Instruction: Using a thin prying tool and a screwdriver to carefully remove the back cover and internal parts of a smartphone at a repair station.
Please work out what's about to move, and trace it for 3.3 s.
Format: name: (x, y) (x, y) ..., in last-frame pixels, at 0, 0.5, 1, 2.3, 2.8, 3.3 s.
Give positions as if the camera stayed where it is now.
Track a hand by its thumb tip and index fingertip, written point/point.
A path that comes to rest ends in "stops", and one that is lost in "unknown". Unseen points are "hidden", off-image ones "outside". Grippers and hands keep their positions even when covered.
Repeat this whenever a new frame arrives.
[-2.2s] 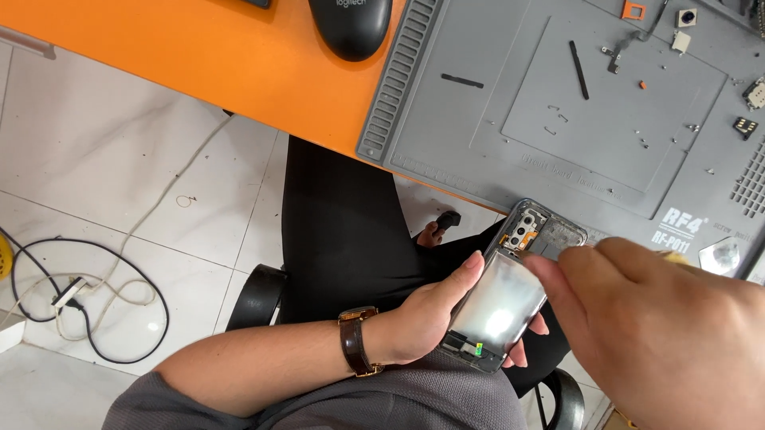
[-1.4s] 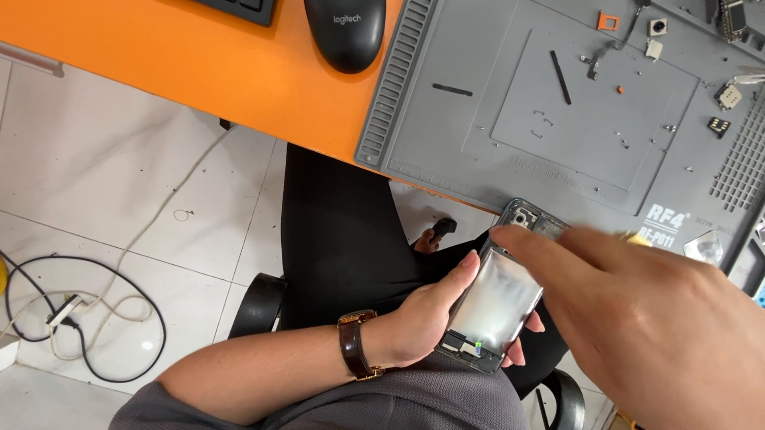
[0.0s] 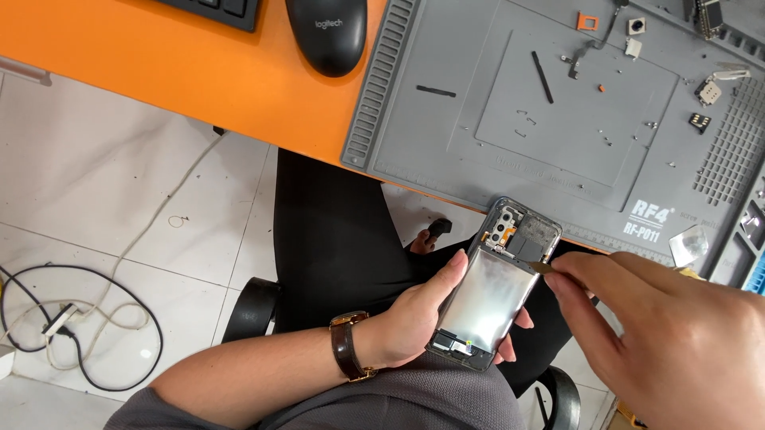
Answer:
yellow precision screwdriver: (546, 269) (547, 269) (548, 269) (552, 275) (569, 283) (585, 292)
left hand: (464, 252)/(529, 293) (465, 253)/(525, 300) (465, 253)/(526, 317) (464, 253)/(527, 293) stops
right hand: (564, 263)/(564, 262) (592, 282)/(534, 255) (544, 285)/(549, 239) (600, 288)/(563, 272) (583, 299)/(570, 274) (576, 302)/(580, 265)

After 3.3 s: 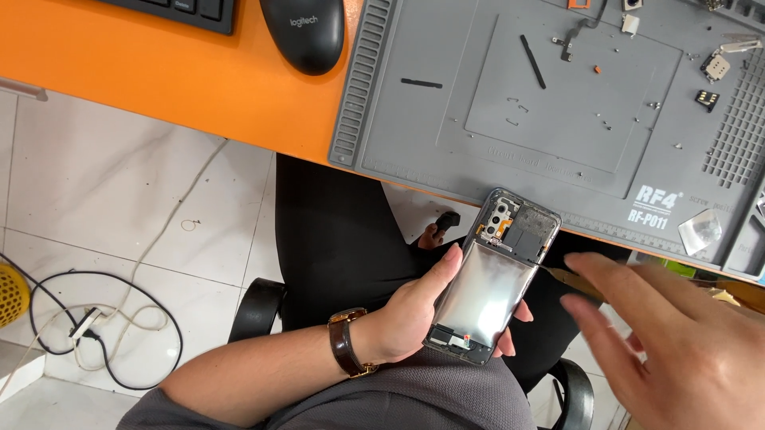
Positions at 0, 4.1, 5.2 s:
opened smartphone with exposed battery: (493, 277) (400, 338) (414, 418)
left hand: (460, 247)/(528, 286) (313, 376)/(421, 276) (364, 391)/outside

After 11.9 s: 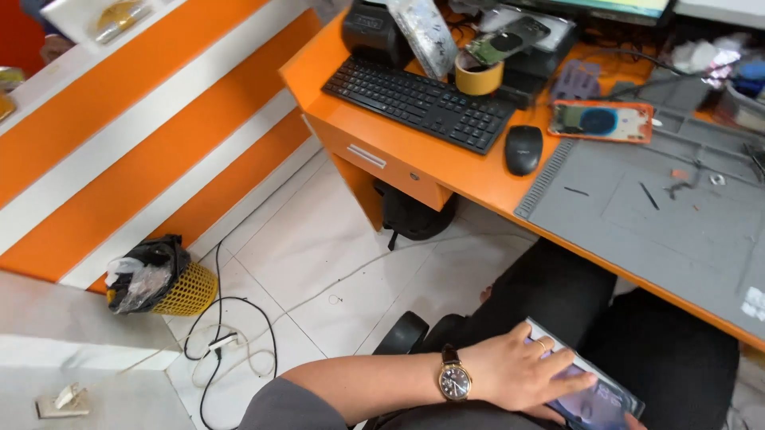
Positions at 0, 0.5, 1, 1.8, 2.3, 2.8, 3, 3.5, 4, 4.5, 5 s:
opened smartphone with exposed battery: (586, 397) (572, 367) (569, 389) (557, 353) (563, 361) (577, 392) (577, 396) (583, 416) (585, 420) (588, 420) (582, 374)
left hand: (565, 418)/(591, 370) (565, 389)/(576, 367) (559, 415)/(575, 363) (538, 342)/(571, 362) (531, 328)/(590, 381) (547, 364)/outside (548, 366)/(603, 421) (555, 390)/outside (557, 394)/outside (562, 397)/outside (567, 384)/(582, 393)

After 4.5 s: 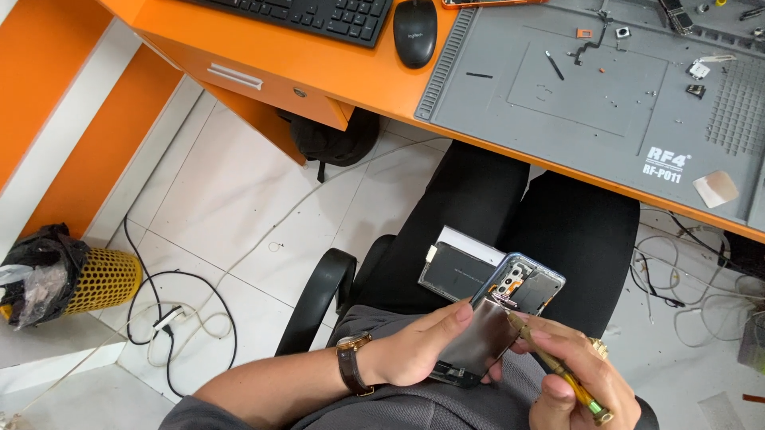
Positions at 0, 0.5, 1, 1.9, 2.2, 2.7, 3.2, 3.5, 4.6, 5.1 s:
opened smartphone with exposed battery: (496, 320) (485, 280) (472, 276) (462, 284) (462, 283) (452, 283) (454, 293) (471, 292) (451, 279) (450, 279)
yellow precision screwdriver: (559, 370) (533, 326) (529, 324) (526, 322) (526, 322) (513, 310) (509, 320) (526, 324) hidden hidden
left hand: (469, 307)/(511, 337) (467, 299)/(490, 295) (456, 289)/(460, 310) (449, 281)/(468, 304) (447, 280)/(472, 299) (433, 334)/(439, 271) (445, 285)/(466, 301) (464, 282)/(475, 316) (450, 266)/(475, 269) (449, 265)/(474, 271)
right hand: (553, 367)/(533, 334) (543, 337)/(541, 327) (520, 329)/(522, 315) (517, 323)/(517, 308) (517, 323)/(518, 307) (510, 314)/(513, 299) (500, 325)/(515, 305) (516, 324)/(523, 313) unknown

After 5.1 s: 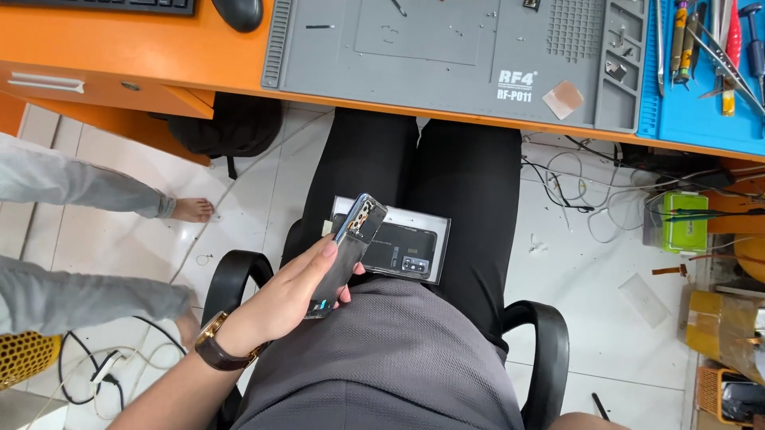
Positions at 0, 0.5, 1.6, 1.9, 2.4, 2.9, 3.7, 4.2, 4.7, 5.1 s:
opened smartphone with exposed battery: (343, 256) (347, 255) (374, 281) (377, 279) (322, 250) (332, 258) (358, 264) (365, 265) (366, 265) (352, 264)
yellow precision screwdriver: hidden hidden (420, 295) (410, 291) (427, 250) (433, 251) (409, 281) (387, 286) (395, 288) (449, 265)
left hand: (332, 244)/(370, 240) (333, 245)/(370, 244) (355, 273)/(406, 266) (358, 269)/(408, 269) (302, 237)/(349, 241) (314, 242)/(358, 250) (341, 254)/(381, 263) (356, 263)/(365, 292) (356, 267)/(366, 291) (330, 249)/(380, 251)

